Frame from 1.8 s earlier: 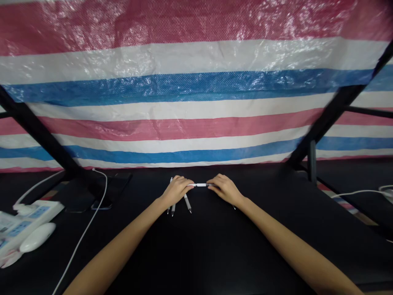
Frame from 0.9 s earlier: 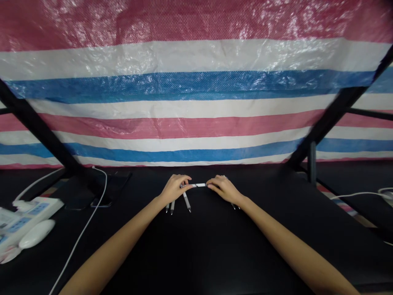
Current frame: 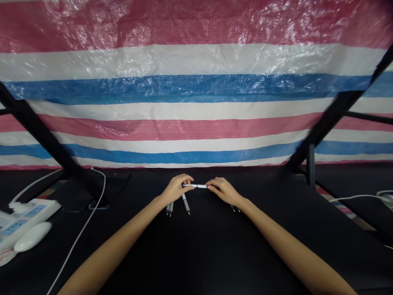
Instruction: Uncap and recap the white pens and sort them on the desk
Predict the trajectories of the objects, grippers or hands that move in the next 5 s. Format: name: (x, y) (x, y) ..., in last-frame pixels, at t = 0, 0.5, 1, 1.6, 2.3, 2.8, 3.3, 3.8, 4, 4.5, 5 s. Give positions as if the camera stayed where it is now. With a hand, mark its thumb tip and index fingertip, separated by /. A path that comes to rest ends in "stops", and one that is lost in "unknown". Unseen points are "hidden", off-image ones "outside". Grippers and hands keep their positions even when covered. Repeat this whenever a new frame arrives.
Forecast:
left hand: (194, 186)/(194, 182) (193, 180)/(189, 176) stops
right hand: (208, 186)/(205, 186) (206, 184)/(208, 193) (205, 188)/(206, 181) (207, 183)/(208, 192) stops

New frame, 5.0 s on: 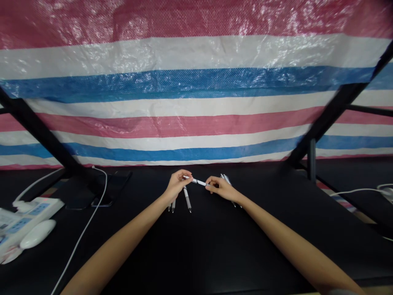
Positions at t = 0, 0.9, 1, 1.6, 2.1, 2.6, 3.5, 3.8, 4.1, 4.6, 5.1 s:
white pen with grey grip: (200, 182) (200, 183) (200, 183) (200, 182) (199, 182) (196, 183) (186, 189) stops
left hand: (194, 178)/(192, 175) (195, 179)/(192, 175) (194, 179)/(191, 175) (194, 175)/(193, 174) (193, 175)/(193, 174) (189, 170)/(189, 163) (186, 171)/(182, 170) (186, 171)/(182, 172) (186, 171)/(182, 167) (186, 171)/(181, 168) (186, 171)/(183, 170)
right hand: (205, 187)/(206, 187) (205, 185)/(207, 190) (206, 184)/(207, 190) (205, 187)/(206, 190) (205, 187)/(205, 190) (216, 171)/(210, 173) (231, 162)/(227, 166) stops

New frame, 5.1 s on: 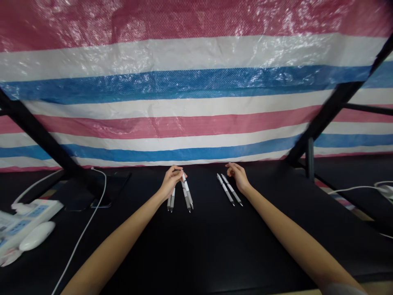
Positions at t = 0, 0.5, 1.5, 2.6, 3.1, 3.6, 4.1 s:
white pen with grey grip: (225, 189) (225, 189) (225, 189) (224, 189) (227, 178) (218, 176) (206, 182)
white pen with grey grip: (186, 196) (186, 196) (177, 200) stops
left hand: (185, 171)/(182, 170) (185, 171)/(181, 172) (183, 179)/(191, 175) (189, 181)/(192, 177) (185, 183)/(191, 179) (192, 180)/(193, 172) (195, 180)/(195, 179)
right hand: (229, 162)/(226, 167) (229, 162)/(226, 167) (225, 166)/(223, 170) (219, 187)/(227, 188) (221, 172)/(226, 178) (216, 174)/(216, 176) (208, 183)/(204, 185)

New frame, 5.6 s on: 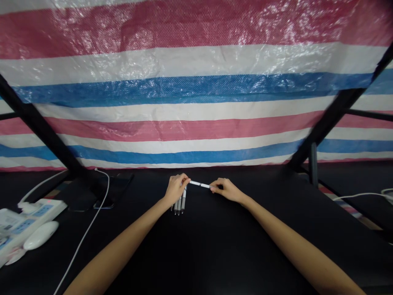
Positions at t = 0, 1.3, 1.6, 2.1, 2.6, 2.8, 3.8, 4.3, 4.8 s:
right hand: (210, 187)/(210, 191) (213, 182)/(211, 183) stops

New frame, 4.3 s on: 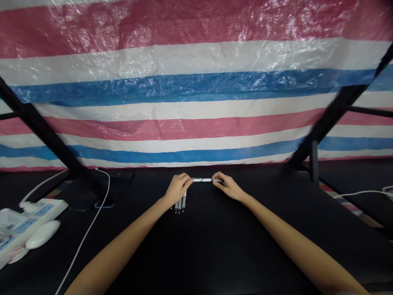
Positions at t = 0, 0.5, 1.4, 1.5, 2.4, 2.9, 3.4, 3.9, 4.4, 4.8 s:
white pen with grey grip: (206, 180) (202, 179) (196, 178) (196, 178) (203, 182) stops
left hand: (192, 180)/(192, 184) (185, 173)/(184, 184) (176, 169)/(176, 181) (176, 169)/(176, 181) (187, 175)/(187, 185) (187, 176)/(190, 183) (187, 176)/(190, 182) (187, 175)/(189, 183) (189, 176)/(190, 184) (190, 179)/(191, 182)
right hand: (214, 182)/(212, 180) (214, 182)/(213, 181) (214, 183)/(214, 181) (214, 183)/(214, 181) (212, 185)/(210, 183) (212, 185)/(210, 184) (211, 186)/(209, 185) (210, 188)/(209, 186) (211, 186)/(210, 186) (211, 181)/(212, 189)

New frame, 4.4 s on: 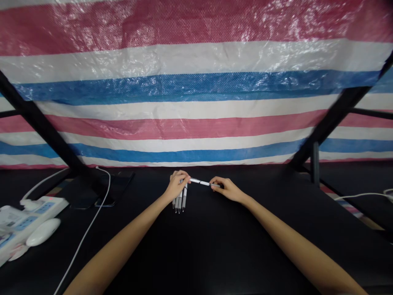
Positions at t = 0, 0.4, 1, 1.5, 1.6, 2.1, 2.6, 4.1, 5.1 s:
white pen with grey grip: (204, 183) (205, 183) (205, 182) (204, 182) (204, 182) (205, 183) (205, 183) (204, 184) (178, 192)
left hand: (189, 176)/(191, 184) (191, 179)/(191, 182) (190, 178)/(191, 182) (189, 177)/(190, 182) (190, 177)/(190, 182) (189, 176)/(190, 182) (189, 176)/(190, 181) (189, 177)/(189, 185) (180, 166)/(181, 167)
right hand: (211, 186)/(210, 186) (212, 181)/(212, 189) (211, 184)/(212, 188) (211, 187)/(212, 184) (211, 186)/(212, 185) (210, 189)/(211, 184) (210, 188)/(210, 184) (210, 185)/(210, 190) (218, 175)/(216, 183)

